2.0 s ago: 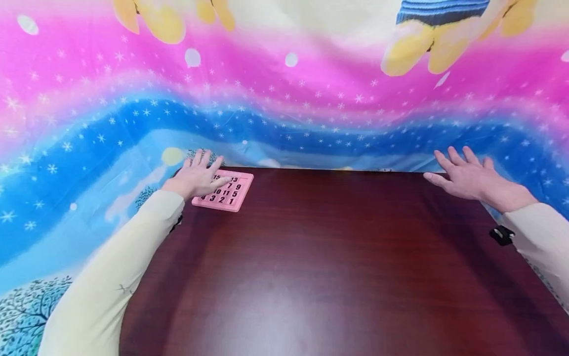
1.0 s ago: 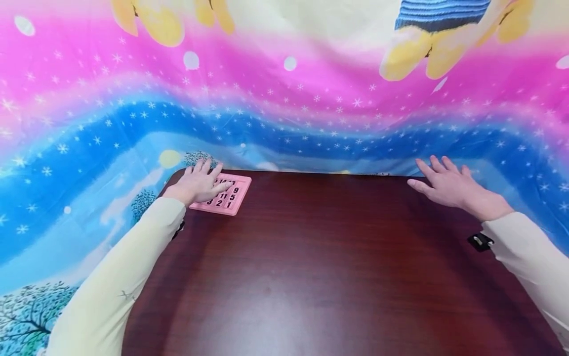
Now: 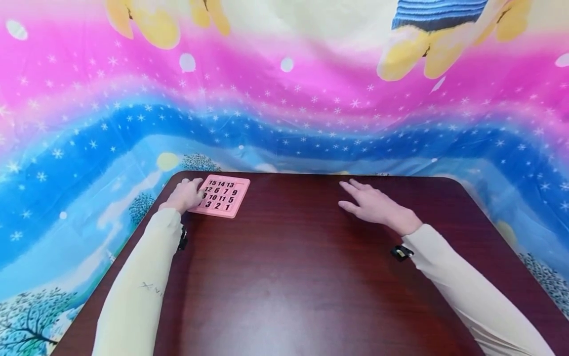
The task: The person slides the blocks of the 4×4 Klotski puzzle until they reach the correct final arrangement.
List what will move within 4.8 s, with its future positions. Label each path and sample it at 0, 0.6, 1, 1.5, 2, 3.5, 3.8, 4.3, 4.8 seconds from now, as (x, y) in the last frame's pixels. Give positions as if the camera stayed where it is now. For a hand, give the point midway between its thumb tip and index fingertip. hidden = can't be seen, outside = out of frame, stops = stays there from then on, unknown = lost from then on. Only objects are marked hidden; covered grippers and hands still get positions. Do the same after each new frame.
pink sliding number puzzle: (220, 196) (220, 196) (229, 197) (241, 203) (258, 216) (314, 263) (316, 265) stops
left hand: (204, 183) (203, 191) (212, 195) (227, 202) (243, 214) (293, 269) (295, 272) (314, 261) unknown
right hand: (344, 193) (302, 212) (284, 219) (280, 217) (282, 221) (341, 269) (342, 272) (344, 275) (344, 276)

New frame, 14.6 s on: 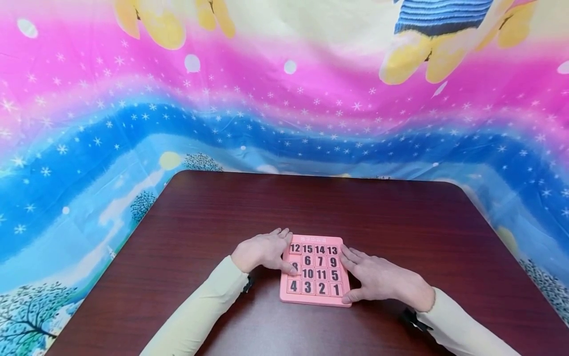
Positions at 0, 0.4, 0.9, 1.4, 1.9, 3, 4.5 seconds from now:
left hand: (298, 253) (297, 248) (297, 260) (295, 267) (295, 262) (299, 296) (289, 312)

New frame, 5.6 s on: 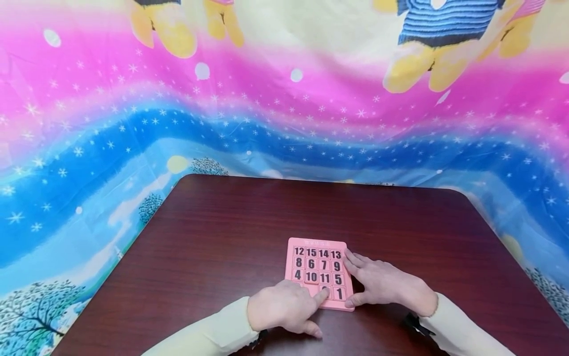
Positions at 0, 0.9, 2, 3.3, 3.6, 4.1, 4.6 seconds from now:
left hand: (330, 316) (315, 316) (338, 317) (335, 301) (340, 299) (341, 307) (342, 320)

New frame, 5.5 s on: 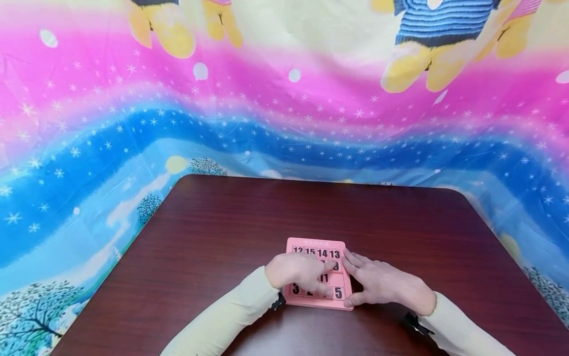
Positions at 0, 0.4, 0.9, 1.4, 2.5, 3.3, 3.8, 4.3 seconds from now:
left hand: (338, 281) (338, 285) (338, 301) (340, 299) (339, 276) (337, 283) (324, 271) (333, 271)

